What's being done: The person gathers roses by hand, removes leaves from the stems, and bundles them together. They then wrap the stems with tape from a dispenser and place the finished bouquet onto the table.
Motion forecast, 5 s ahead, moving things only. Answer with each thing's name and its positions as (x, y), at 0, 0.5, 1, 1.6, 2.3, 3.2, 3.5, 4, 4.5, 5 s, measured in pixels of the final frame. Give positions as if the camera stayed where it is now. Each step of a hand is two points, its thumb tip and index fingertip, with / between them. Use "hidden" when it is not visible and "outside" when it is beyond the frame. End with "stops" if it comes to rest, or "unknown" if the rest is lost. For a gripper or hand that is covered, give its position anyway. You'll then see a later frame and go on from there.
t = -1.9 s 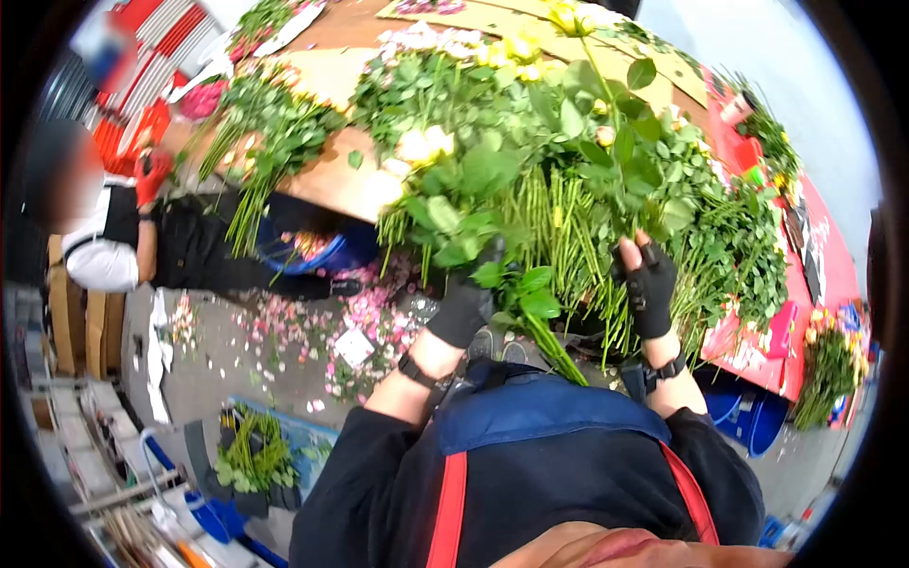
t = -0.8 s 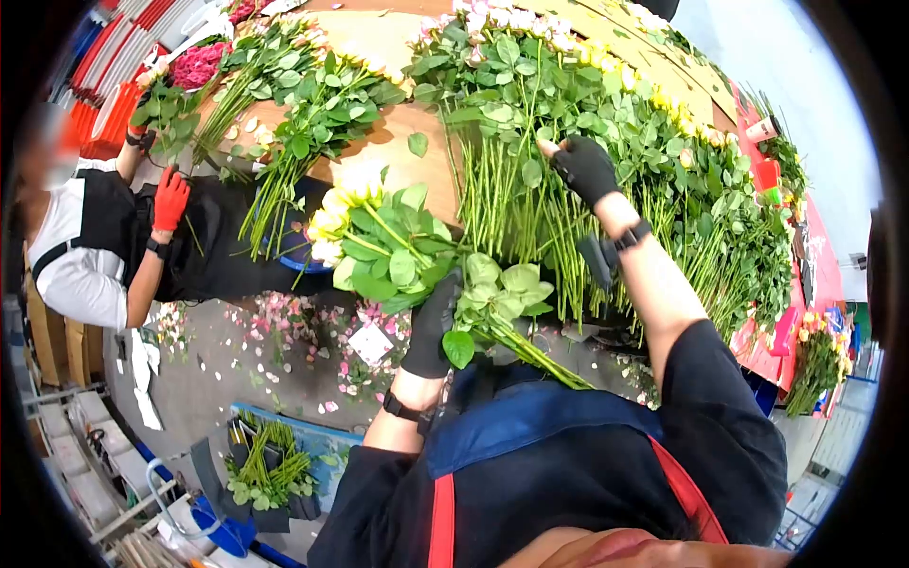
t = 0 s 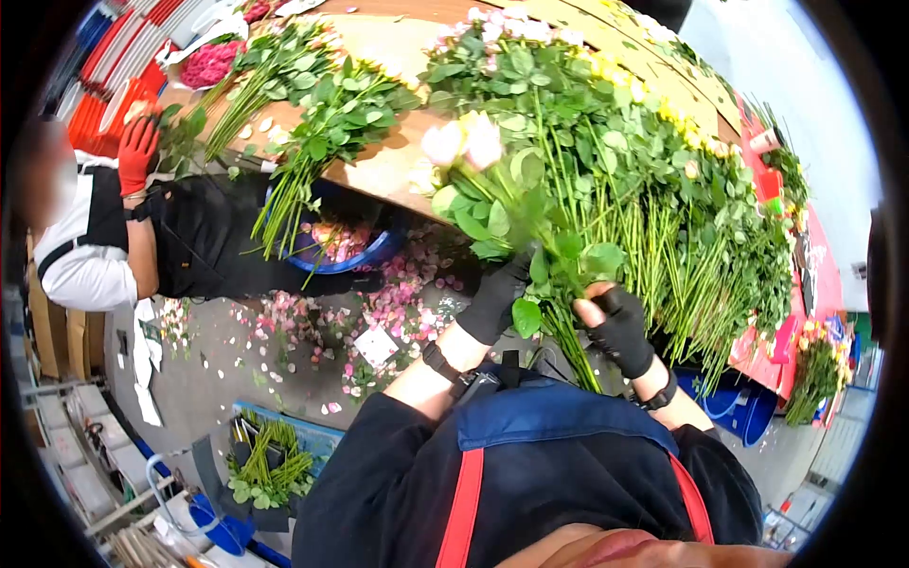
bouquet of yellow and pale pink roses: (518, 234) (643, 257) (761, 312) (766, 351) (776, 369) (790, 380) (786, 366) (785, 400) (792, 380) (808, 331)
left hand: (529, 246)/(555, 246) (672, 294)/(673, 293) (770, 353)/(767, 344) (777, 374)/(777, 362) (785, 384)/(783, 376) (797, 391)/(796, 381) (791, 376)/(793, 368) (793, 404)/(784, 400) (793, 392)/(796, 381) (816, 390)/(821, 384)
right hand: (579, 306)/(587, 297) (670, 329)/(676, 320) (762, 378)/(767, 370) (793, 404)/(794, 403) (792, 360)/(791, 359) (786, 382)/(786, 379) (800, 383)/(794, 386) (796, 400)/(804, 386) (798, 408)/(796, 398) (800, 375)/(802, 371)

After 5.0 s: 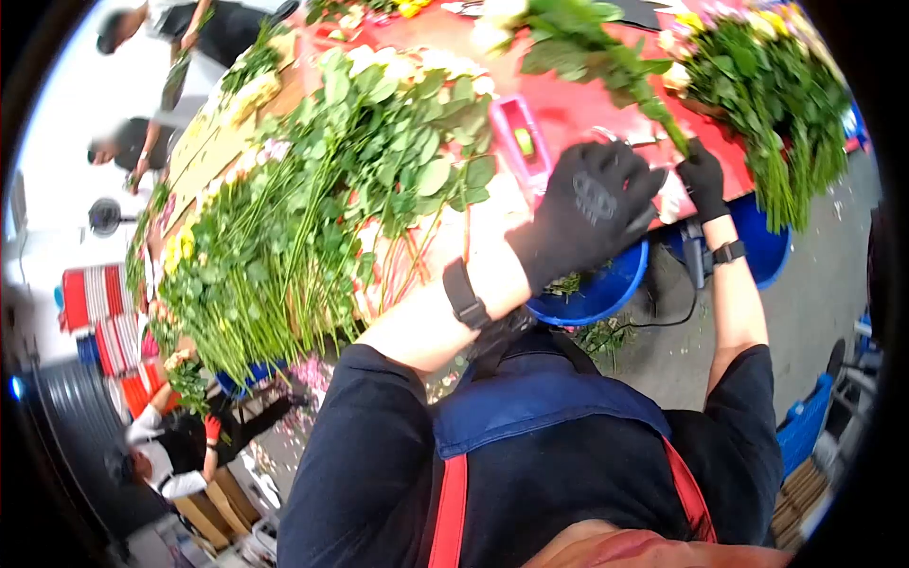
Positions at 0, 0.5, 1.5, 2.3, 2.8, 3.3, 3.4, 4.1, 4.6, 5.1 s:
bouquet of yellow and pale pink roses: (604, 64) (630, 75) stops
bouquet of white, pink and yellow roses: hidden hidden hidden (416, 106) (300, 239) (297, 307) (291, 320) (264, 331) (269, 354) (266, 342)
left hand: (645, 211)/(654, 178) (385, 210)/(369, 204) (337, 211)/(314, 197) (362, 251)/(341, 238) (340, 256)/(346, 249) (339, 326)/(345, 300) (327, 337)/(332, 312) (309, 368)/(320, 364) (306, 380)/(300, 358) (276, 346)/(284, 333)
right hand: (677, 157)/(681, 140) (510, 213)/(520, 209) (382, 212)/(390, 220) (429, 198)/(444, 191) (432, 289)/(429, 289) (371, 331)/(368, 317) (355, 342)/(352, 328) (296, 371)/(290, 354) (308, 400)/(329, 399) (397, 202)/(408, 203)

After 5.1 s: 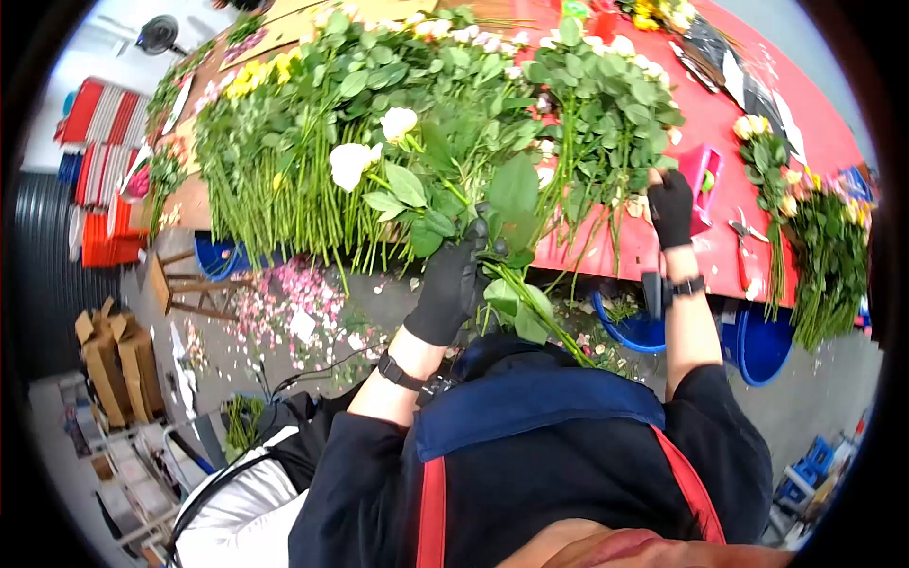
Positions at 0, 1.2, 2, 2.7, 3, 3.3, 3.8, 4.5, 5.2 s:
bouquet of white, pink and yellow roses: (454, 220) (254, 240) (304, 188) (319, 211) (338, 206) (356, 203) (329, 212) (336, 213) (342, 192)
single pale rose with thin stem: hidden hidden (389, 134) (474, 185) (674, 327) (678, 333) hidden hidden hidden
left hand: (477, 232)/(494, 223) (260, 243)/(262, 221) (312, 191)/(335, 194) (318, 210)/(342, 200) (357, 229)/(364, 208) (375, 226)/(388, 202) (337, 212)/(363, 203) (348, 205)/(369, 197) (351, 201)/(370, 189)
right hand: (652, 173)/(651, 179) (426, 166)/(465, 179) (375, 209)/(387, 197) (544, 257)/(541, 245) (701, 435)/(695, 429) (698, 337)/(703, 340) (448, 150)/(463, 160) (475, 140)/(485, 146) (453, 240)/(454, 241)

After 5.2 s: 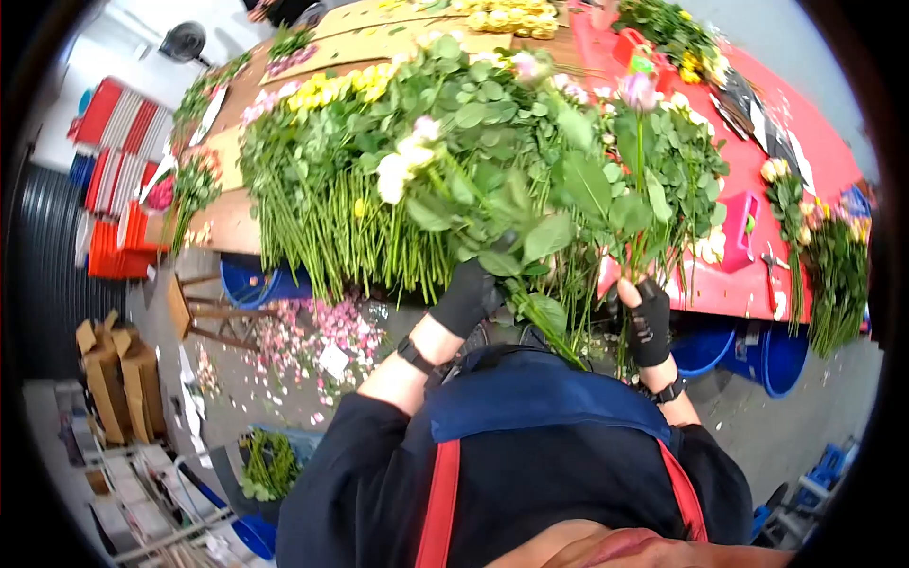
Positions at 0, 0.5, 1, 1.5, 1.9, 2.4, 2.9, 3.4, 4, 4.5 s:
bouquet of white, pink and yellow roses: (483, 227) (485, 220) (445, 210) (310, 258) (284, 248) (285, 227) (277, 244) (243, 273) (238, 270) (239, 250)
left hand: (498, 238)/(511, 228) (522, 273)/(531, 248) (472, 263)/(482, 255) (327, 273)/(338, 255) (284, 257)/(298, 247) (290, 241)/(306, 233) (287, 263)/(296, 250) (249, 272)/(255, 273) (243, 270)/(248, 264) (260, 260)/(265, 249)
right hand: (620, 281)/(614, 283) (562, 309)/(560, 299) (497, 297)/(500, 288) (390, 190)/(408, 204) (429, 164)/(445, 166) (341, 255)/(342, 246) (314, 300)/(316, 292) (314, 182)/(334, 180) (320, 172)/(334, 168) (251, 264)/(248, 258)

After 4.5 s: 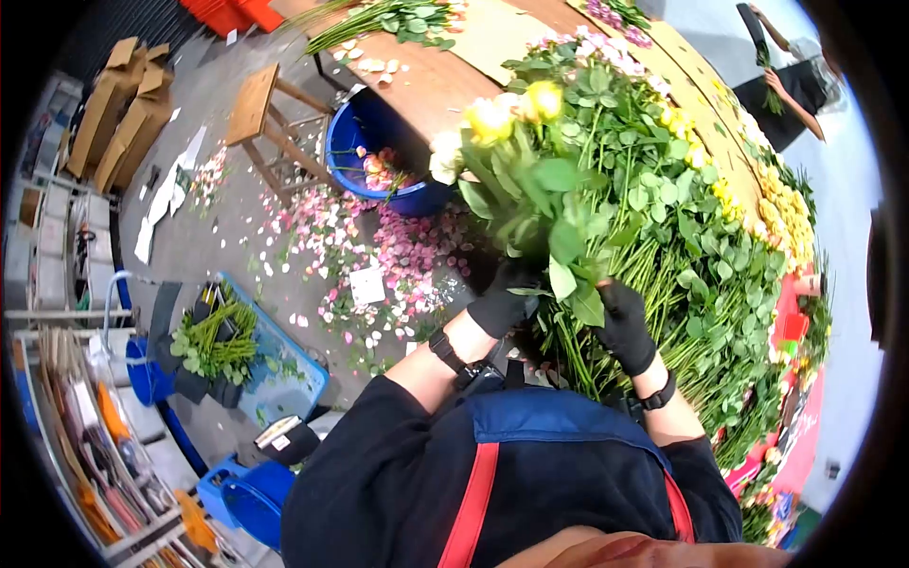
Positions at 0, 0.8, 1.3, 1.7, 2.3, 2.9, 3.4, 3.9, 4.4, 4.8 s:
bouquet of white, pink and yellow roses: (540, 220) (479, 255) (465, 250) (510, 247) (619, 279) (601, 295) (588, 285) (527, 296) (676, 344) (750, 477)
left hand: (543, 254)/(555, 244) (475, 256)/(501, 246) (458, 259)/(485, 244) (499, 252)/(521, 243) (618, 314)/(627, 306) (614, 335)/(625, 327) (604, 328)/(619, 319) (545, 323)/(563, 307) (655, 335)/(674, 333) (736, 488)/(736, 472)
right hand: (592, 301)/(595, 290) (625, 177)/(634, 182) (580, 158)/(592, 166) (656, 229)/(656, 227) (661, 355)/(664, 349) (622, 382)/(627, 374) (630, 361)/(632, 360) (664, 322)/(656, 310) (647, 435)/(670, 377) (715, 496)/(724, 490)

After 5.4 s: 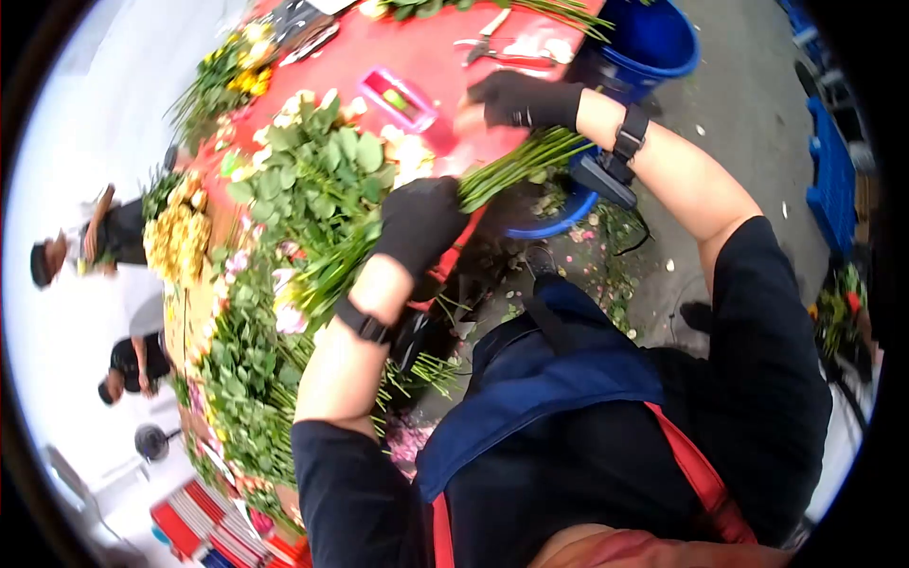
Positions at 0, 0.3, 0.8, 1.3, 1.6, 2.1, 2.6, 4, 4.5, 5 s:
bouquet of white, pink and yellow roses: (419, 220) (405, 196) (421, 184) (384, 163) (380, 178) (420, 185) (413, 158) (418, 32) stops
small bunch of leafy cream roses: hidden hidden hidden hidden hidden hidden hidden (305, 187) (313, 231) (286, 228)
left hand: (460, 212)/(447, 205) (444, 163)/(434, 167) (465, 152)/(443, 160) (420, 137)/(395, 143) (430, 143)/(410, 163) (465, 155)/(445, 172) (465, 133)/(443, 158) (340, 198)/(314, 200) (325, 269)/(325, 275) (329, 266)/(320, 260)
right hand: (466, 136)/(469, 124) (419, 124)/(424, 116) (438, 117)/(416, 95) (429, 136)/(437, 155) (462, 108)/(452, 129) (481, 164)/(467, 154) (538, 105)/(537, 108) (396, 195)/(410, 193) (345, 211)/(352, 211) (314, 250)/(326, 243)

